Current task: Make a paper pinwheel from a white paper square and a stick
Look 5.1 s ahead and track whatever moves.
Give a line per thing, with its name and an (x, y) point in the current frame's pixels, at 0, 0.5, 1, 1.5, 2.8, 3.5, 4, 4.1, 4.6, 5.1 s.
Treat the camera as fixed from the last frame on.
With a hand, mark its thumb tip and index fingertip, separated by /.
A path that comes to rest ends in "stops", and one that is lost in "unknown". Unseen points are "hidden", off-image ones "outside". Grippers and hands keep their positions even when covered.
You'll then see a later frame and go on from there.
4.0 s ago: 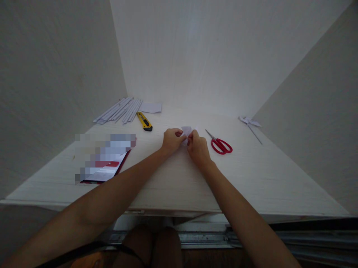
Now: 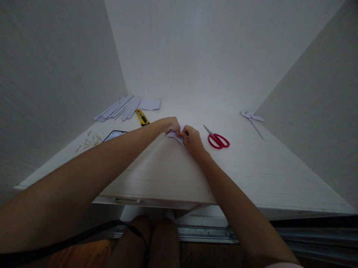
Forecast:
folded white paper pinwheel head: (177, 136) (177, 136) (178, 135) (178, 136) (179, 134) (179, 134) (179, 134) (180, 134) (180, 133) (182, 129)
left hand: (180, 138)/(176, 137) (182, 139)/(177, 136) (182, 139)/(176, 136) (180, 139)/(177, 138) (182, 139)/(181, 135) (178, 137)/(178, 134) (178, 136)/(178, 134) (178, 136)/(178, 133) (180, 136)/(177, 134) (182, 132)/(181, 130)

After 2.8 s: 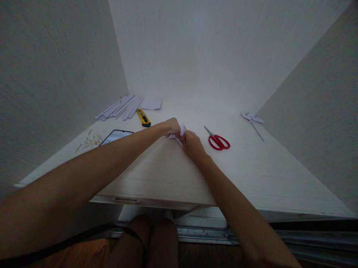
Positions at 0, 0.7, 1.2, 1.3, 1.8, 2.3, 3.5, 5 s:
left hand: (182, 139)/(182, 135) (179, 138)/(179, 134) (179, 137)/(179, 134) (179, 137)/(179, 133) (180, 136)/(178, 134) (183, 132)/(182, 130) (184, 130)/(185, 128) (178, 132)/(177, 128)
right hand: (184, 139)/(182, 140) (183, 138)/(181, 139) (183, 138)/(182, 138) (183, 138)/(182, 138) (184, 135)/(183, 137) (188, 133)/(184, 131) (190, 133)/(189, 122) (192, 111)/(191, 108)

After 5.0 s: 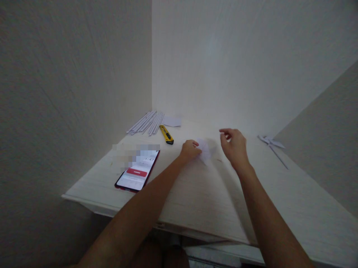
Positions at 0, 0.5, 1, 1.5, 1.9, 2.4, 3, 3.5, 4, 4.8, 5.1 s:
yellow utility knife: (167, 135) (166, 132) (213, 140) (228, 162) (221, 161) (220, 164) stops
left hand: (200, 152)/(198, 146) (202, 151)/(203, 147) (203, 151)/(202, 147) (204, 152)/(201, 148) (203, 154)/(200, 148) (203, 157)/(200, 151) (203, 158)/(200, 152) (202, 156)/(200, 153) (201, 156)/(201, 154) stops
right hand: (219, 134)/(217, 131) (162, 135)/(165, 132) (215, 146)/(212, 145) (232, 166)/(235, 172) (225, 166)/(227, 166) (224, 169)/(226, 168) (223, 169)/(225, 167) (223, 168)/(225, 166) (222, 167)/(224, 166) stops

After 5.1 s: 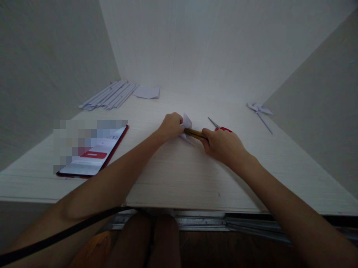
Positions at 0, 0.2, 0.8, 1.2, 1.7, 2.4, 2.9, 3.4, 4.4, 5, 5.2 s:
yellow utility knife: (197, 134) (198, 134) (198, 133) (197, 133) (196, 133) (200, 112) (163, 109) stops
left hand: (182, 128)/(181, 130) (182, 129)/(180, 130) (180, 129)/(181, 129) (180, 129)/(182, 129) (180, 129)/(181, 129) (179, 128)/(180, 129) (179, 128)/(181, 129) (181, 122)/(182, 122) (186, 123)/(185, 124) (185, 125)/(187, 126) (185, 127)/(187, 127)
right hand: (201, 138)/(205, 137) (202, 139)/(205, 137) (200, 137)/(204, 136) (201, 137)/(204, 135) (201, 137)/(204, 135) (200, 112)/(202, 117) (168, 105)/(168, 104) (208, 132)/(205, 133) (193, 127)/(193, 129) (189, 128)/(190, 131) (189, 128)/(191, 130)

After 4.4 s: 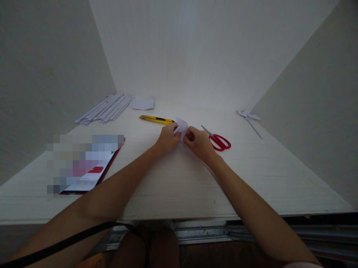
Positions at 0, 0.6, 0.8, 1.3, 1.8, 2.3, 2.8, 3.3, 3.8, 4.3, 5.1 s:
left hand: (180, 133)/(179, 133) (179, 135)/(181, 136) (179, 136)/(181, 137) (179, 137)/(182, 137) (180, 137)/(182, 137) (180, 137)/(183, 137) (181, 137)/(184, 138) (180, 137)/(184, 137) (183, 135)/(184, 134) (183, 136)/(179, 141) (184, 135)/(181, 141)

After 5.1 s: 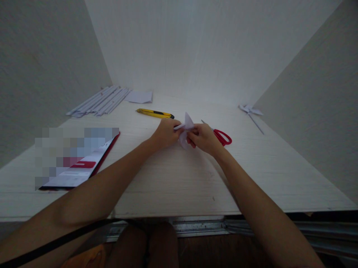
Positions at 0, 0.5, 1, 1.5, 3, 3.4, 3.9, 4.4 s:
small paper-wrapped wooden pin: hidden hidden hidden hidden hidden hidden (210, 121) (204, 143)
left hand: (183, 130)/(180, 136) (183, 130)/(178, 136) (183, 130)/(179, 135) (182, 133)/(181, 136) (183, 134)/(183, 136) (182, 131)/(182, 133) (181, 123)/(174, 129) (184, 127)/(177, 133)
right hand: (189, 135)/(188, 140) (190, 136)/(190, 142) (188, 134)/(190, 140) (190, 137)/(188, 141) (188, 135)/(187, 140) (189, 134)/(187, 137) (206, 126)/(204, 121) (191, 121)/(191, 120)

